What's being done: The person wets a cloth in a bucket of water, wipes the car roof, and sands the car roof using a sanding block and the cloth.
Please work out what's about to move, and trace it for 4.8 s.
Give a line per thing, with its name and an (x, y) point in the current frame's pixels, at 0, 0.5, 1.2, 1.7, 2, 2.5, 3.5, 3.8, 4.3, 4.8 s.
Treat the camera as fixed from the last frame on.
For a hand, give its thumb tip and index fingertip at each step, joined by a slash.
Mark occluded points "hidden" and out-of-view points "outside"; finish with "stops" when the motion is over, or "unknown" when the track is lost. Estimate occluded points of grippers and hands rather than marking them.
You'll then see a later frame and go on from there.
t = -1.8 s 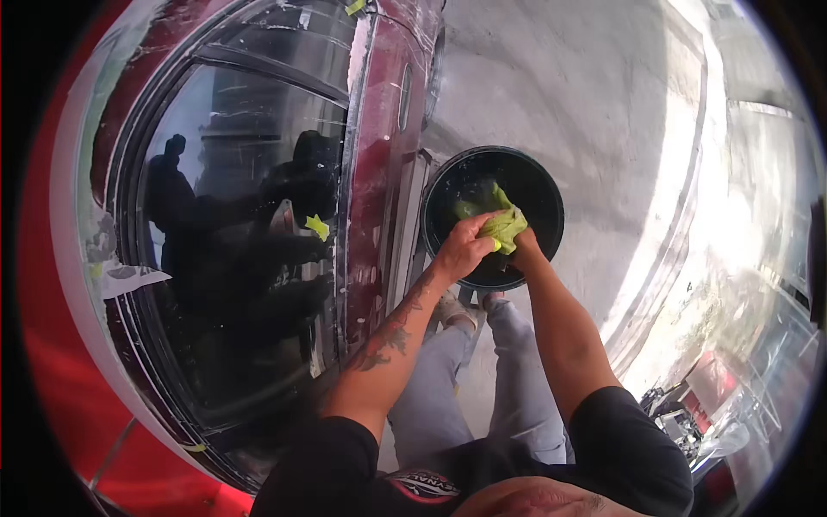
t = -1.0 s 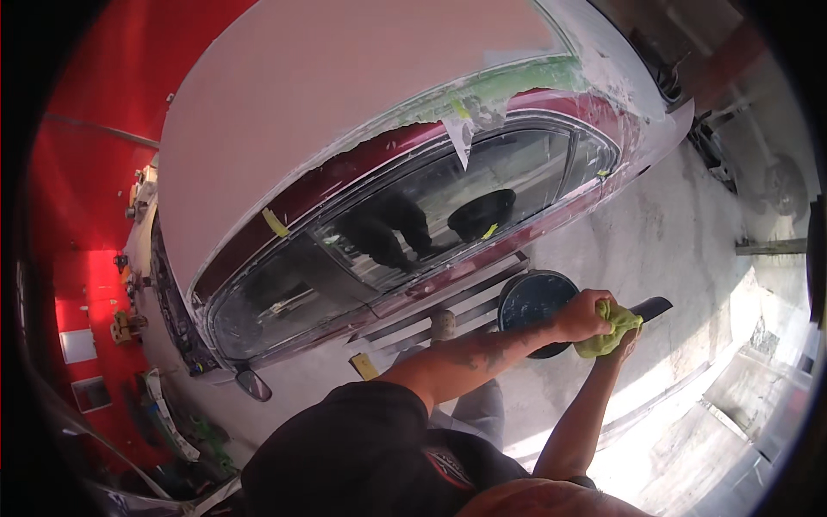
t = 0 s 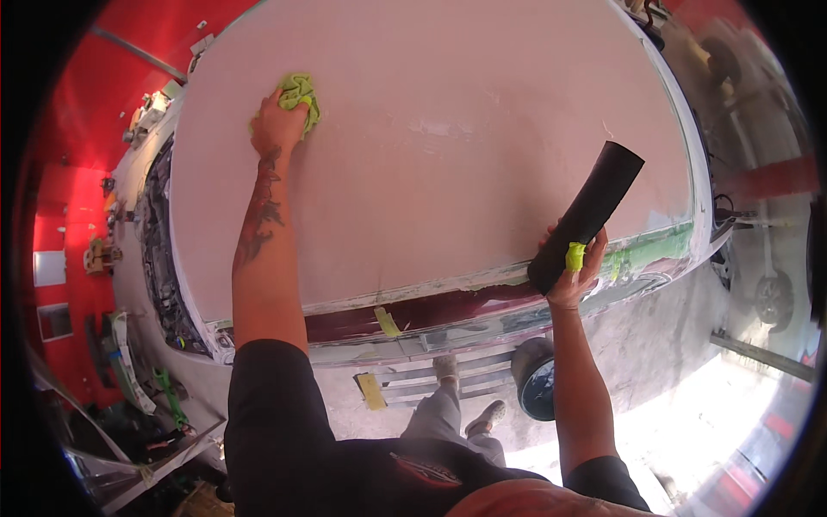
green cloth: (297, 100) (543, 125) (373, 36) (302, 216) (306, 122) (242, 264) stops
black sanding block with sandpaper: (587, 217) (591, 218) (590, 216) (573, 198) (394, 159) (390, 160) (390, 155) (403, 201) (365, 107) (384, 168)
left hand: (305, 105)/(282, 92) (548, 165)/(564, 140) (411, 51)/(396, 36) (323, 232)/(310, 207) (317, 135)/(294, 110) (268, 291)/(239, 275) stops
right hand: (575, 261)/(593, 217) (583, 268)/(597, 225) (579, 257)/(600, 218) (574, 215)/(580, 187) (419, 197)/(398, 158) (420, 186)/(399, 154) (422, 183)/(384, 153) (424, 224)/(390, 193) (406, 124)/(363, 106) (411, 196)/(378, 168)

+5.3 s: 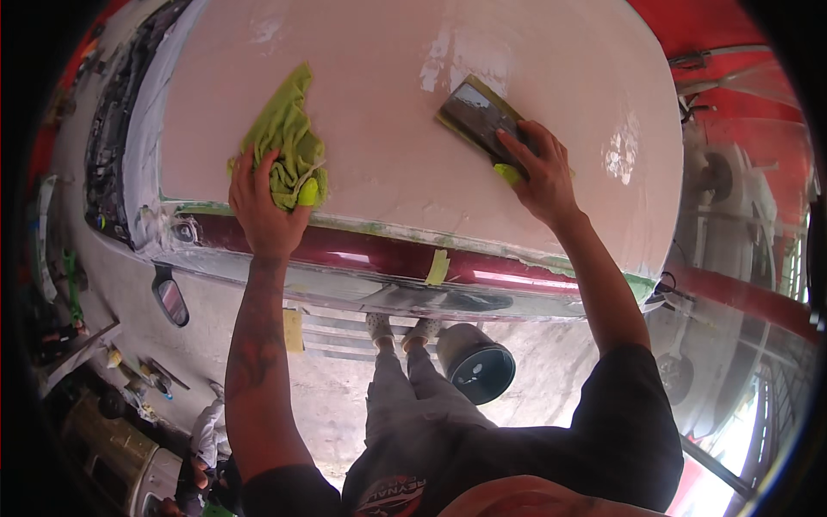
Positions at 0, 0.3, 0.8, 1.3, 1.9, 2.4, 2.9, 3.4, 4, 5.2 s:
green cloth: (287, 142) (287, 141) (286, 141) (287, 141) (288, 143) (286, 143) (273, 136) (268, 134) (270, 139) (262, 144)
black sanding block with sandpaper: (499, 131) (499, 131) (497, 126) (500, 155) (477, 95) (426, 100) (398, 72) (409, 23) (438, 38) (532, 117)
left hand: (304, 185)/(274, 151) (309, 184)/(275, 148) (310, 183)/(276, 148) (302, 186)/(272, 149) (310, 188)/(277, 149) (309, 186)/(279, 152) (285, 164)/(254, 145) (280, 170)/(249, 147) (278, 178)/(250, 152) unknown
right hand: (506, 172)/(498, 137) (507, 170)/(500, 129) (508, 165)/(503, 122) (514, 188)/(501, 139) (496, 127)/(470, 90) (449, 130)/(423, 100) (416, 97)/(393, 68) (427, 49)/(404, 22) (460, 64)/(435, 32) (543, 136)/(545, 106)

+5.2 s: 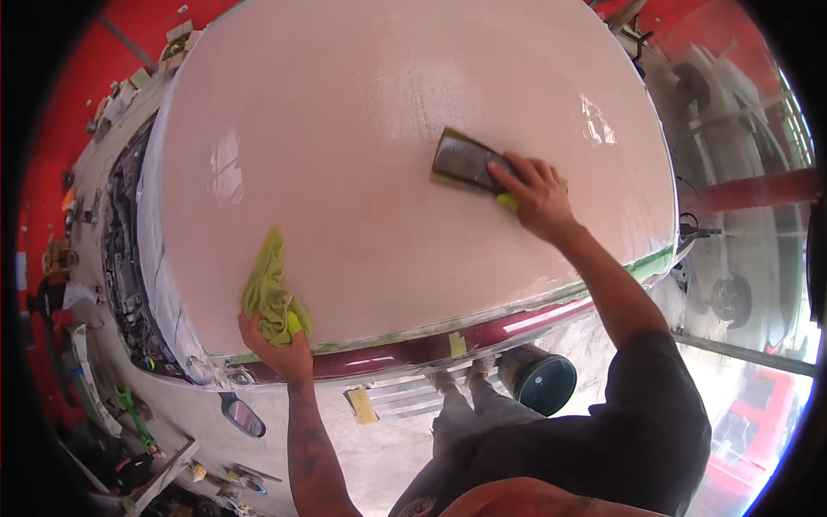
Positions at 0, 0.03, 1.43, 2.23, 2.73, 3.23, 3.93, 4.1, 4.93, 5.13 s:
black sanding block with sandpaper: (488, 169) (494, 137) (439, 197) (329, 99) (363, 199) (402, 239) (394, 280) (491, 296) (363, 271) (496, 280)
right hand: (507, 182)/(495, 154) (506, 155)/(498, 126) (466, 201)/(435, 183) (355, 118)/(331, 97) (396, 217)/(361, 204) (437, 256)/(405, 246) (451, 289)/(407, 291) (514, 301)/(474, 303) (407, 281)/(362, 280) (518, 293)/(484, 283)

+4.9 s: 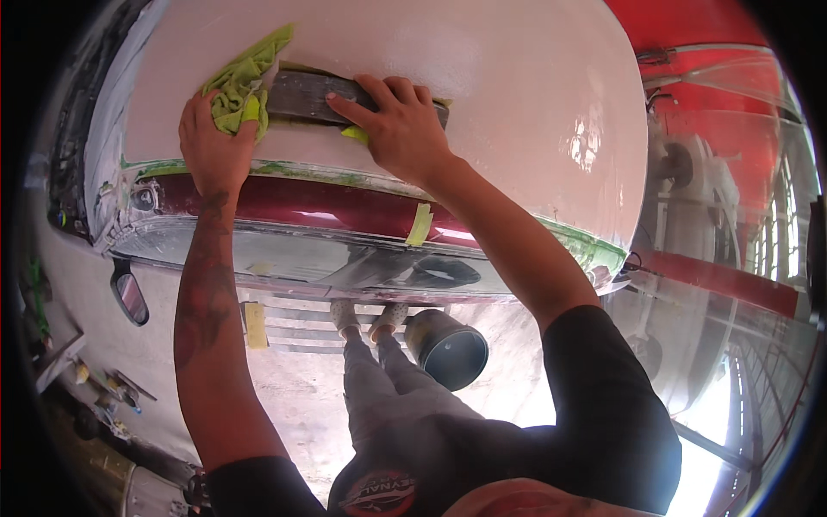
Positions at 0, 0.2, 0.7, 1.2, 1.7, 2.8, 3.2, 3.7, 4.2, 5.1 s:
black sanding block with sandpaper: (354, 103) (483, 175) (442, 127) (495, 92) (523, 75) (403, 61) outside outside outside (436, 75)
left hand: (249, 114)/(217, 90) (249, 116)/(217, 91) (244, 118)/(216, 92) (242, 124)/(213, 96) (240, 127)/(210, 99) (253, 127)/(222, 98) (255, 127)/(223, 100) (260, 133)/(227, 103) (259, 130)/(226, 103) (249, 132)/(220, 107)
right hand: (391, 138)/(350, 109) (496, 202)/(475, 167) (467, 161)/(438, 124) (504, 128)/(499, 94) (522, 102)/(528, 76) (419, 95)/(400, 60) (414, 1)/outside outside outside (461, 90)/(436, 58)

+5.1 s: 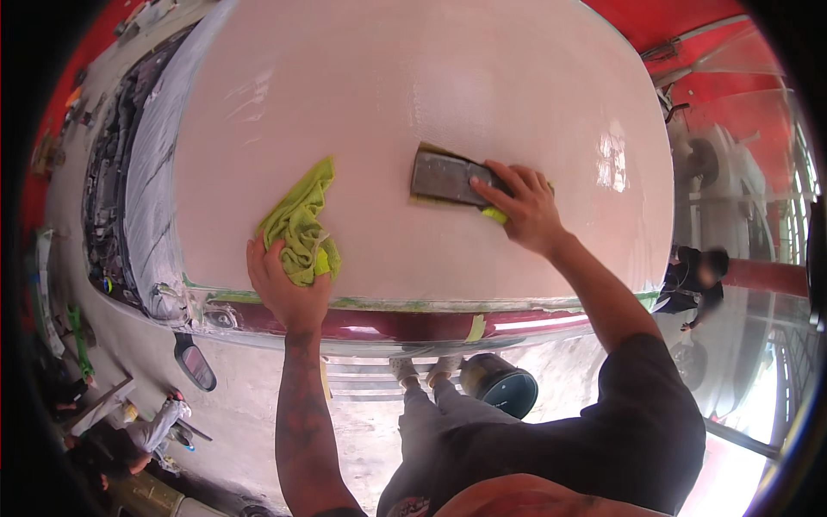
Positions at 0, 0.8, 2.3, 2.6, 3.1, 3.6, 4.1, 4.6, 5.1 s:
black sanding block with sandpaper: (476, 184) (501, 47) (453, 119) (474, 263) (455, 244) (443, 201) (437, 184) (417, 151) (395, 172)
right hand: (499, 192)/(474, 169) (514, 66)/(499, 43) (476, 149)/(452, 123) (498, 263)/(470, 247) (470, 257)/(449, 238) (468, 228)/(446, 202) (464, 217)/(438, 189) (452, 178)/(422, 156) (437, 202)/(405, 183)

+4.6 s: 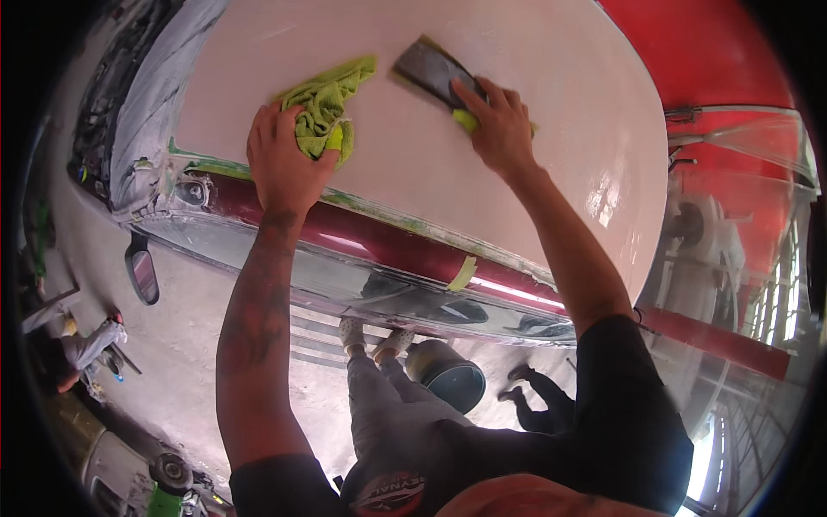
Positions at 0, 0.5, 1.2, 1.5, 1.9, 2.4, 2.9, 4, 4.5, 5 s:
black sanding block with sandpaper: (455, 85) (431, 94) (489, 188) (467, 189) (536, 236) (527, 237) (526, 198) (552, 183) (571, 149) (585, 116)
left hand: (327, 143)/(301, 108) (326, 140)/(298, 106) (318, 134)/(293, 98) (324, 137)/(292, 102) (321, 139)/(289, 103) (321, 133)/(294, 101) (312, 136)/(287, 102) (306, 142)/(280, 109) unknown
right hand: (478, 122)/(459, 90) (459, 136)/(438, 105) (511, 221)/(502, 197) (492, 227)/(472, 202) (544, 257)/(528, 234) (532, 257)/(519, 230) (536, 227)/(532, 196) (558, 208)/(561, 178) (568, 179)/(577, 149) (578, 140)/(590, 118)

